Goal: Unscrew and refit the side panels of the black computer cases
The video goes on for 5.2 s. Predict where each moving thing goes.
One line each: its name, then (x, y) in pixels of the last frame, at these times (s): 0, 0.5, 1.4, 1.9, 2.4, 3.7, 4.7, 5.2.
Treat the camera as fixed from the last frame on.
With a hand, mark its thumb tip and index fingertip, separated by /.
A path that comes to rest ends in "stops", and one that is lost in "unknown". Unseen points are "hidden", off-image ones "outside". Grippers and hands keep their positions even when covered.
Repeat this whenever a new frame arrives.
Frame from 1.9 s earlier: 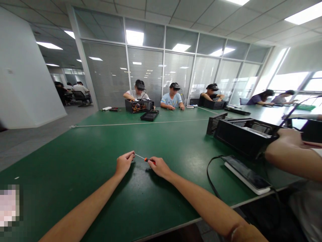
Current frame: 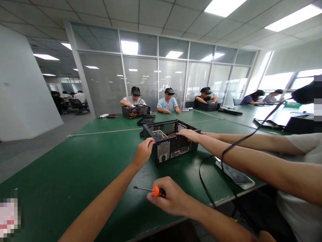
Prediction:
orange and black screwdriver: (155, 192) (215, 203) (150, 137) (145, 150) (150, 178) (143, 136) (140, 136) (140, 136)
black computer case with grey power supply: (170, 140) (171, 141) (110, 165) (84, 162) (80, 161) (78, 158) stops
perforated black case panel: (142, 134) (142, 134) (144, 134) (152, 142) (145, 159) (149, 174) stops
left hand: (154, 143)/(155, 142) (168, 134)/(169, 134) (102, 179)/(104, 174) (30, 163)/(39, 167) (84, 150)/(87, 150) (139, 147)/(140, 148) stops
right hand: (149, 198)/(158, 203) (204, 203)/(210, 218) (150, 139)/(150, 139) (146, 152)/(147, 152) (151, 183)/(154, 180) (145, 135)/(144, 133) (136, 132)/(139, 131) (137, 133)/(141, 133)

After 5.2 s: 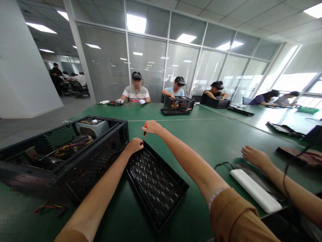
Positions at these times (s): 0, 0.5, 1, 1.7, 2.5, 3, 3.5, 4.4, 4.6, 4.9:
orange and black screwdriver: (144, 132) (144, 133) (143, 133) (167, 127) (171, 167) hidden hidden (149, 156) (145, 159) (142, 161)
black computer case with grey power supply: (68, 157) (68, 157) (68, 157) (68, 157) (92, 136) (111, 115) (117, 111) (136, 107) stops
perforated black case panel: (155, 182) (156, 183) (157, 183) (155, 206) (145, 162) (142, 128) (143, 119) (147, 117) stops
left hand: (142, 145)/(142, 146) (142, 145)/(143, 146) (143, 145)/(143, 146) (134, 153)/(135, 153) (72, 142)/(72, 140) (104, 125)/(104, 124) (119, 122)/(119, 121) (128, 163)/(129, 158) (128, 168)/(127, 162) (127, 167)/(127, 164)
right hand: (142, 129)/(147, 128) (141, 131)/(145, 129) (137, 129)/(142, 128) (162, 129)/(161, 126) (163, 176)/(172, 166) (152, 141)/(160, 139) (150, 133)/(154, 128) (155, 150)/(156, 151) (151, 162)/(152, 158) (149, 159)/(150, 163)

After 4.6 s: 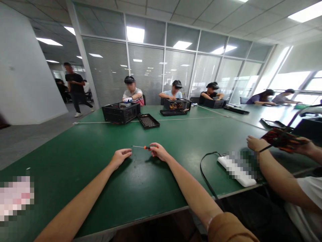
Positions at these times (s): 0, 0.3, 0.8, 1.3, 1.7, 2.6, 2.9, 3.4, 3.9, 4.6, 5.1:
orange and black screwdriver: (145, 147) (143, 149) (143, 149) (143, 150) (142, 150) (143, 151) (143, 150) (140, 151) (138, 151) stops
left hand: (132, 154)/(131, 150) (132, 153)/(131, 152) (129, 150)/(130, 149) (129, 151)/(129, 149) (128, 150)/(128, 148) (128, 150)/(128, 149) (129, 151)/(129, 149) (128, 150)/(129, 148) (126, 148)/(125, 147) stops
right hand: (151, 149)/(151, 147) (149, 147)/(150, 151) (150, 147)/(150, 151) (149, 150)/(148, 149) (149, 150)/(147, 149) (149, 148)/(148, 150) (149, 149)/(147, 149) (146, 152)/(145, 151) (143, 154)/(143, 151) stops

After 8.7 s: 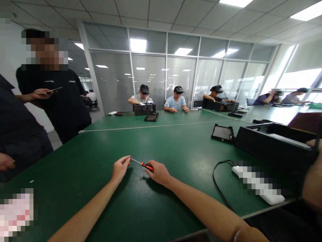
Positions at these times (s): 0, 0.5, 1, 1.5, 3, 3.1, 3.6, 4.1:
orange and black screwdriver: (142, 165) (143, 164) (142, 164) (142, 164) (243, 169) (226, 158) (176, 146) (144, 198)
black computer case with teal fan: (272, 145) (272, 145) (272, 145) (272, 145) (167, 160) (155, 167) (110, 180) (104, 161)
smooth black case panel: (223, 133) (223, 133) (223, 133) (223, 133) (223, 133) (223, 133) (166, 144) (162, 183)
left hand: (131, 159)/(131, 157) (131, 159)/(131, 157) (131, 159)/(131, 156) (131, 159)/(131, 157) (142, 135)/(143, 134) (127, 137)/(129, 136) (82, 196)/(87, 191) (60, 153)/(63, 150)
right hand: (147, 171)/(147, 166) (147, 171)/(147, 166) (147, 171)/(147, 165) (147, 171)/(147, 166) (233, 166)/(232, 175) (218, 155)/(214, 162) (176, 148)/(177, 148) (145, 208)/(144, 201)

